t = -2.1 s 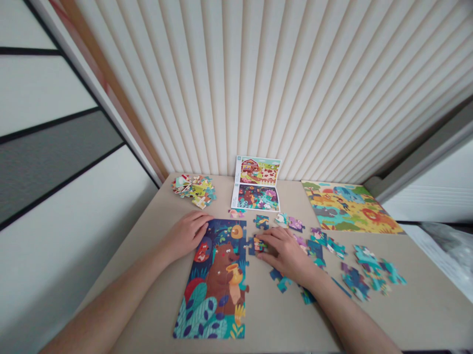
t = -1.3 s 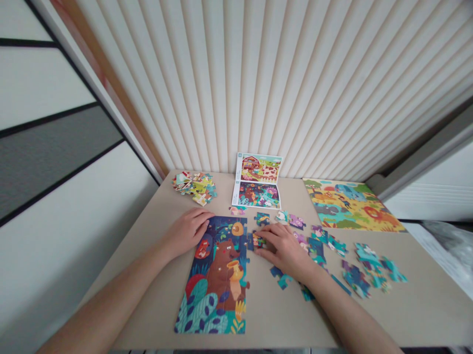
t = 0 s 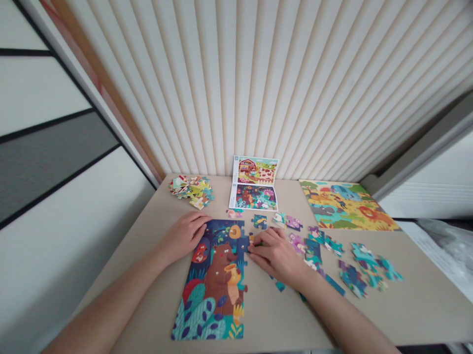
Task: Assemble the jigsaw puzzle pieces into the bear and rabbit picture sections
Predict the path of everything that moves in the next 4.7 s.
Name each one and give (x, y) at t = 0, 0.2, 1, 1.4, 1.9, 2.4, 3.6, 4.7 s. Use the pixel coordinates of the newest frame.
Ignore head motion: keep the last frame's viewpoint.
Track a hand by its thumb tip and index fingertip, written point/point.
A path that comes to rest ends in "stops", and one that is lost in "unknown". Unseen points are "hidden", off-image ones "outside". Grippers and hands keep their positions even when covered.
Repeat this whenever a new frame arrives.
dark blue leaf-patterned puzzle piece: (259, 221) (259, 221) (259, 221) (260, 222) (260, 222) (259, 222) (252, 228) (251, 227)
right hand: (252, 256)/(249, 254) (259, 247)/(255, 248) (268, 232)/(264, 224) (266, 231)/(262, 221) (265, 230)/(260, 218) (265, 229)/(261, 218) (256, 241)/(247, 234) (252, 238)/(246, 234)

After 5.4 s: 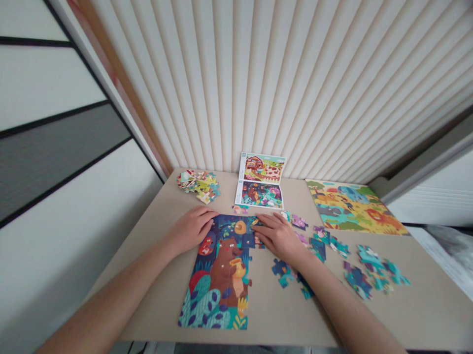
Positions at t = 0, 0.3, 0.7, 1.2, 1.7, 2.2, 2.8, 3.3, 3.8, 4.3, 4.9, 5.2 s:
dark blue leaf-patterned puzzle piece: (256, 222) (257, 221) (256, 223) (255, 223) (254, 225) (257, 225) (257, 223) (301, 224) (294, 250) (292, 245) (296, 256) (296, 256)
left hand: (212, 220)/(220, 216) (212, 221)/(220, 217) (212, 221)/(220, 217) (212, 221)/(220, 217) (212, 221)/(221, 217) (226, 230)/(233, 222) (247, 254)/(257, 239) (213, 225)/(220, 214) (206, 222)/(211, 213) (205, 222)/(209, 214) (207, 218)/(209, 214) (208, 217)/(211, 213)
right hand: (259, 233)/(252, 229) (262, 228)/(255, 223) (260, 231)/(254, 227) (261, 232)/(253, 230) (262, 237)/(252, 234) (257, 233)/(251, 224) (257, 230)/(251, 219) (300, 235)/(297, 219) (293, 274)/(286, 253) (290, 260)/(287, 244) (322, 260)/(319, 243) (331, 259)/(320, 243)

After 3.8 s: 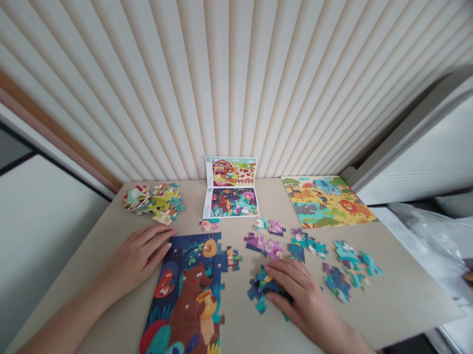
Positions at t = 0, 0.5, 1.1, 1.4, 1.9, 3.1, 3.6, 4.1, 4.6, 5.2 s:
dark blue leaf-patterned puzzle piece: (265, 280) (262, 272) (267, 287) (267, 287) (267, 287) (267, 287) (267, 287) (267, 287) (267, 287) (286, 277)
blue and green edge puzzle piece: (287, 301) (287, 301) (287, 301) (287, 301) (287, 301) (313, 296) (314, 302) stops
left hand: (168, 247)/(176, 234) (167, 248)/(174, 235) (169, 242)/(174, 235) (169, 241)/(176, 233) (218, 280)/(230, 267) (304, 297)/(292, 247) (304, 273)/(291, 239) (226, 231)/(229, 217) (212, 219)/(223, 210) (121, 324)/(133, 293)
right hand: (271, 295)/(262, 272) (268, 277)/(263, 258) (301, 267)/(298, 247) (310, 264)/(298, 248) (312, 260)/(298, 252) (340, 263)/(325, 249) (321, 266)/(309, 243) (265, 244)/(254, 231) (267, 242)/(255, 231) (286, 264)/(280, 244)

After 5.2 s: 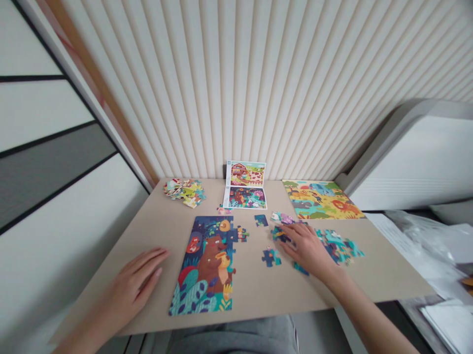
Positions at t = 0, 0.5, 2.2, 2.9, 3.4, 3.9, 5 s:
left hand: (161, 273)/(169, 253) (168, 286)/(179, 259) unknown
right hand: (283, 241)/(279, 227) (287, 252)/(281, 241) (331, 242)/(334, 233) (339, 251)/(340, 241) (328, 258)/(328, 245) (338, 254)/(340, 245) (303, 248)/(295, 239)

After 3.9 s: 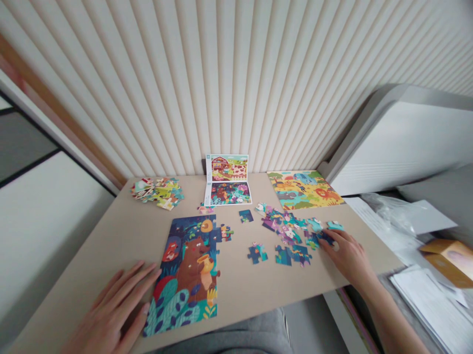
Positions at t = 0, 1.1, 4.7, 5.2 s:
blue and green edge puzzle piece: (283, 256) (283, 256) (282, 265) (281, 265)
right hand: (321, 241)/(323, 232) (288, 240)/(281, 231) (297, 267)/(282, 257) (286, 278)/(285, 260)

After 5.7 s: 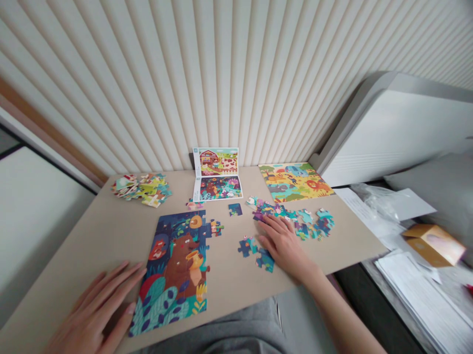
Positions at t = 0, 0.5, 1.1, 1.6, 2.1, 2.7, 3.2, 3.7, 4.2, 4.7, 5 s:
purple puzzle piece: (260, 216) (257, 228) (258, 227) (229, 252) (227, 252) (235, 245) (245, 233) (241, 236) stops
right hand: (264, 238)/(257, 225) (267, 237)/(261, 225) (269, 235)/(261, 219) (239, 252)/(224, 241) (231, 268)/(228, 244) (244, 250)/(236, 237) (253, 240)/(245, 226) stops

